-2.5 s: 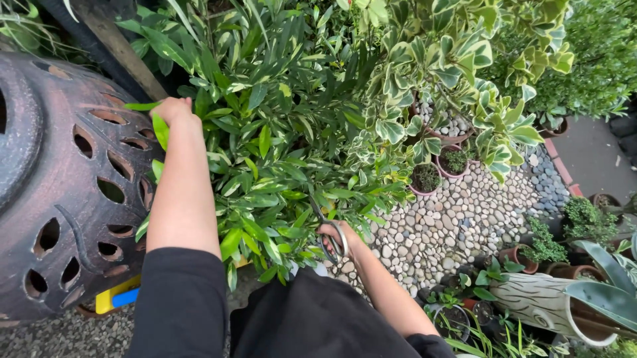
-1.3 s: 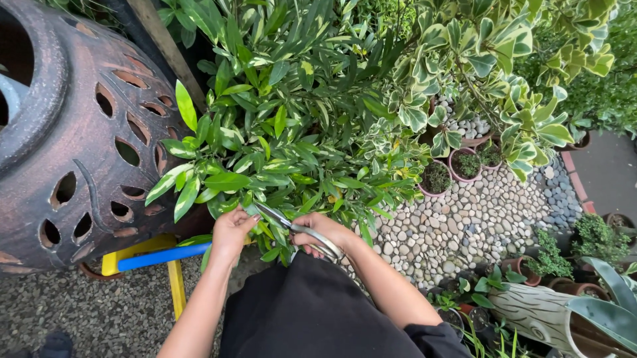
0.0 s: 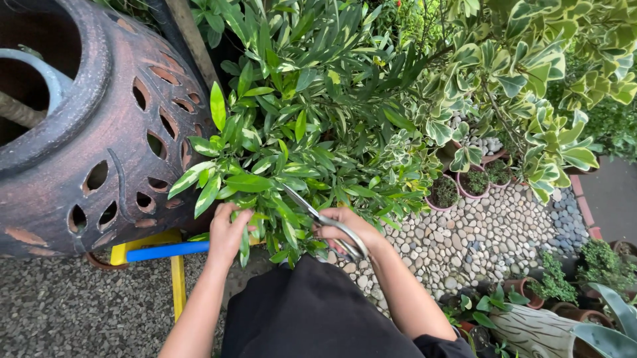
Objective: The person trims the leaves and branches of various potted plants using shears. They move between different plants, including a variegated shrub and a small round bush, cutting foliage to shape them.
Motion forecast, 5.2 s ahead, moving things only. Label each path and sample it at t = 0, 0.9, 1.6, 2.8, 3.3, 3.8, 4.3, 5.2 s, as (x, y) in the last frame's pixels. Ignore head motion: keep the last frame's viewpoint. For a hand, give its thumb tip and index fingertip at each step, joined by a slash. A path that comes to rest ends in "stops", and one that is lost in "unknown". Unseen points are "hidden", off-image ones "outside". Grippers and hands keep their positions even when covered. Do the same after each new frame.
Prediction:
metal garden shears: (320, 218) (295, 215) (325, 207) (264, 163) (250, 166) (247, 168) (255, 174) (272, 130)
bright green leaf cutting: (217, 105) (217, 105) (217, 105) hidden hidden hidden (202, 102) hidden
left hand: (248, 212)/(247, 209) (251, 203)/(252, 196) (263, 183)/(268, 181) (218, 113)/(221, 113) (211, 121)/(220, 126) (206, 133)/(215, 137) (200, 82)/(200, 79) (240, 90)/(241, 84)
right hand: (318, 235)/(317, 233) (289, 226)/(291, 225) (316, 219)/(319, 219) (260, 172)/(263, 181) (245, 177)/(250, 185) (243, 177)/(243, 182) (250, 184)/(252, 194) (264, 139)/(272, 133)

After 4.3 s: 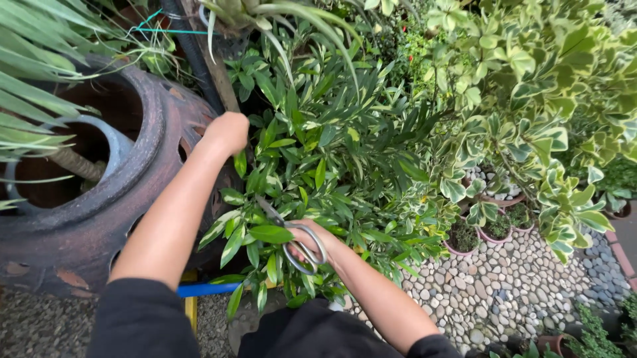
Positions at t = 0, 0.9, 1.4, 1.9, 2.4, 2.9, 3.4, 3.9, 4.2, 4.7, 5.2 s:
metal garden shears: (283, 224) (299, 182) (294, 174) (295, 178) (330, 215) (384, 268) (439, 314) (480, 335) (466, 316) (444, 283) (437, 277)
left hand: (237, 140)/(237, 137) (270, 143)/(271, 138) (271, 144)/(269, 140) (271, 141)/(270, 139) (272, 101)/(262, 91) (340, 180)/(339, 173) (406, 267)/(407, 262) (412, 242)/(414, 246) (404, 251)/(402, 251) (404, 264)/(403, 260) (403, 267)/(402, 261)
right hand: (278, 234)/(280, 243) (291, 190)/(298, 184) (302, 176)/(303, 168) (299, 178)/(303, 174) (326, 220)/(335, 212) (377, 275)/(382, 272) (430, 318)/(434, 316) (472, 336)/(473, 337) (459, 318)/(461, 312) (445, 290)/(443, 283) (439, 282)/(438, 275)

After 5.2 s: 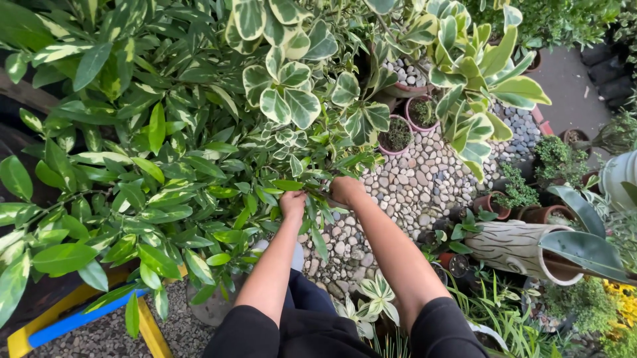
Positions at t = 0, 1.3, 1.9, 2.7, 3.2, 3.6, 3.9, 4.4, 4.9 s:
metal garden shears: (329, 198) (350, 237) (343, 231) (343, 232) (338, 233) (339, 230) (330, 231) (222, 280) (233, 255)
left hand: (307, 193)/(304, 186) (309, 220)/(309, 213) (304, 219)/(305, 217) (305, 214)/(306, 211) (314, 215)/(311, 213) (313, 215)/(312, 215) (306, 216)/(307, 210) (145, 261)/(146, 260) (218, 239)/(219, 245)
right hand: (331, 203)/(331, 195) (347, 248)/(345, 241) (339, 241)/(339, 238) (335, 242)/(338, 242) (332, 243)/(332, 241) (331, 243)/(332, 240) (326, 242)/(327, 238) (218, 298)/(220, 290) (230, 262)/(232, 246)

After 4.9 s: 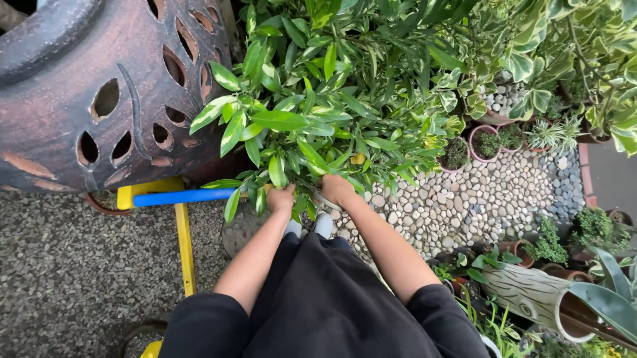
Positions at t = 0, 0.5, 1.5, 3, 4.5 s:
metal garden shears: (317, 197) (310, 200) (309, 201) (286, 203) (370, 151)
small leafy sprig: hidden hidden (286, 217) (248, 202) outside
left hand: (294, 185)/(292, 192) (284, 194)/(283, 190) (287, 201)/(288, 199) (253, 185)/(249, 184) outside
right hand: (316, 202)/(317, 191) (311, 197)/(314, 193) (317, 198)/(318, 195) (267, 205)/(272, 211) (361, 157)/(362, 160)

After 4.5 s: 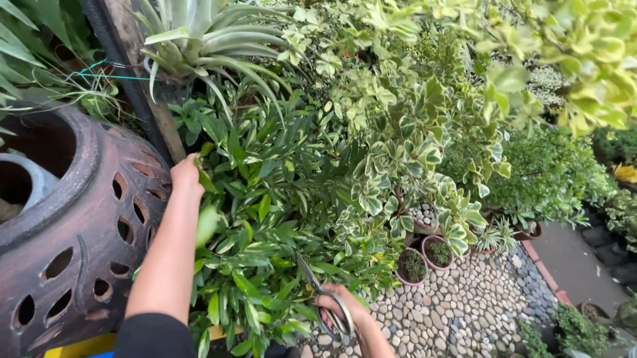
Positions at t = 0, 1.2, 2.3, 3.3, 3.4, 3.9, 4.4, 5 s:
metal garden shears: (321, 292) (335, 284) (434, 320) (384, 315) (382, 314) (386, 312) (347, 286) (324, 286)
left hand: (195, 152)/(199, 155) (206, 144)/(214, 141) (339, 265)/(329, 248) (337, 320)/(333, 325) (337, 325)/(333, 327) (307, 255)/(307, 238) (300, 258)/(299, 253) (299, 253)/(302, 248)
right hand: (314, 301)/(317, 302) (326, 285)/(327, 288) (426, 324)/(425, 328) (377, 320)/(374, 314) (375, 318)/(373, 315) (377, 316)/(375, 311) (342, 293)/(343, 292) (317, 287)/(321, 283)

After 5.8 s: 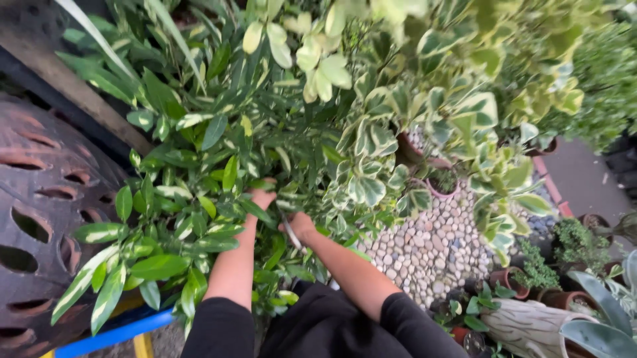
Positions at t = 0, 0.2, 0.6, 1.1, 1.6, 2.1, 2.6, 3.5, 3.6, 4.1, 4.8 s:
metal garden shears: (288, 227) (286, 223) (286, 216) (307, 215) (312, 217) (307, 221) (306, 215) (333, 215) (335, 215) (315, 214) (340, 219)
left hand: (276, 194)/(274, 181) (280, 191)/(280, 188) (277, 190)/(276, 188) (271, 174)/(269, 163) (139, 103)/(134, 100) (158, 41)/(160, 35) (118, 92)/(110, 84) (262, 138)/(275, 132) (248, 157)/(261, 155) (168, 190)/(191, 171) (299, 157)/(304, 151)
right hand: (279, 228)/(288, 225) (278, 224)/(285, 219) (280, 222)/(286, 214) (293, 213)/(300, 214) (299, 213)/(301, 205) (294, 220)/(301, 218) (293, 216)/(293, 206) (316, 210)/(317, 208) (317, 212)/(318, 209) (306, 223)/(307, 221) (329, 222)/(329, 221)

